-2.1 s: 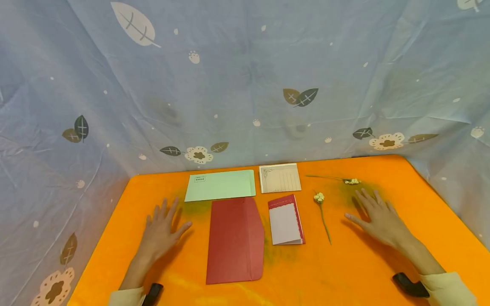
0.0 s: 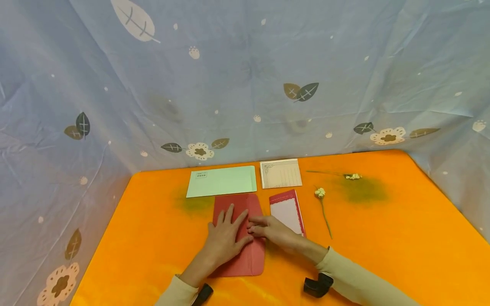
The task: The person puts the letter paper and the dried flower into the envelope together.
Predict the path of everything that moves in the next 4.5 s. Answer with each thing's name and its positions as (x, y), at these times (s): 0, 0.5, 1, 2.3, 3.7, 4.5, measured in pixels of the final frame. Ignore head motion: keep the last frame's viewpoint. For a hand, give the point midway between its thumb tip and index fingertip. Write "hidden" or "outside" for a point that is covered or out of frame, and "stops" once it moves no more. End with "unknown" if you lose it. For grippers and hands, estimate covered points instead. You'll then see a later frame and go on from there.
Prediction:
red-bordered letter paper: (287, 213) (287, 213) (287, 213) (287, 217) (274, 219) (265, 218)
right hand: (250, 225) (252, 224) (251, 223) (301, 216) (284, 218) (276, 220)

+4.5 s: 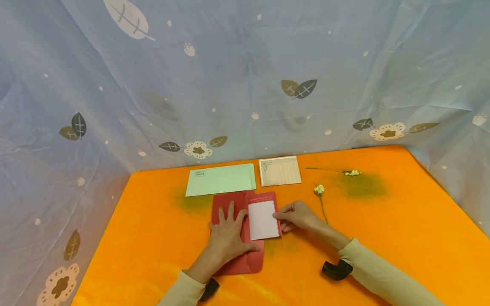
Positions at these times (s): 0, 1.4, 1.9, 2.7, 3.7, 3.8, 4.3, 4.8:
red-bordered letter paper: (264, 216) (245, 223) hidden hidden hidden hidden hidden hidden
dried flower with yellow blossoms: (322, 204) (322, 204) (322, 204) (322, 204) (323, 205) (323, 205) (313, 192) (278, 178)
right hand: (275, 218) (249, 223) (246, 221) (247, 220) (326, 212) (325, 211) (312, 195) (277, 181)

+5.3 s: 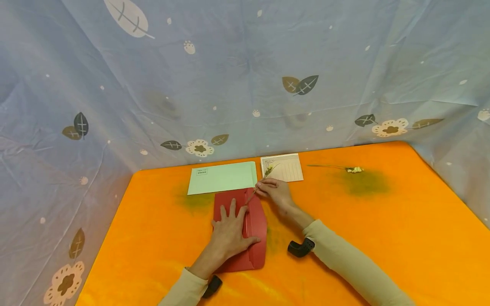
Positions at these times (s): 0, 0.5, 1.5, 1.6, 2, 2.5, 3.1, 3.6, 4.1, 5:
dried flower with yellow blossoms: (262, 180) (253, 197) (249, 213) (249, 214) (249, 215) (248, 212) (255, 204) (257, 202) (249, 204) (246, 204)
right hand: (260, 184) (252, 200) (250, 222) (251, 223) (251, 223) (249, 220) (253, 207) (252, 206) (247, 210) (246, 214)

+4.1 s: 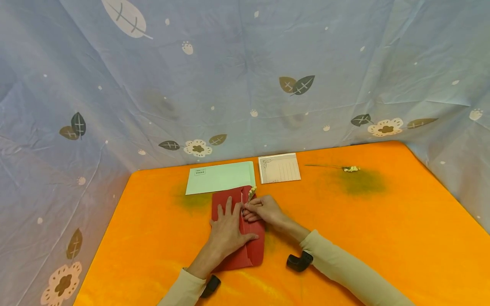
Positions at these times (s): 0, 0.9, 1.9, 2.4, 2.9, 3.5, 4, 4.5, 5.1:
dried flower with yellow blossoms: (247, 203) (244, 203) (244, 198) (244, 201) (244, 201) (244, 201) (245, 197) (257, 187) (262, 182)
right hand: (245, 209) (244, 213) (248, 198) (247, 198) (244, 196) (244, 192) (252, 182) (270, 169) (278, 166)

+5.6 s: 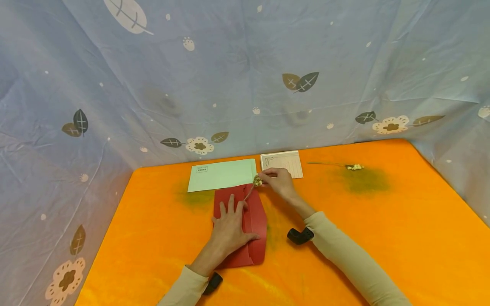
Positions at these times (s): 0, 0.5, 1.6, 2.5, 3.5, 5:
dried flower with yellow blossoms: (251, 190) (246, 197) (246, 202) hidden hidden hidden
right hand: (260, 175) (248, 188) (245, 197) (245, 188) (264, 177) (270, 161)

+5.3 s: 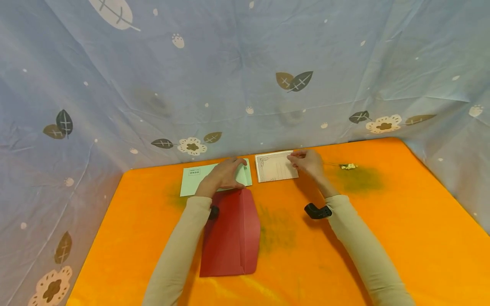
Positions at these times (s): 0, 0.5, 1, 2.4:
cream lined letter paper: (276, 166) (277, 166) (274, 163) (254, 171)
right hand: (291, 157) (298, 164) (292, 160) (272, 167)

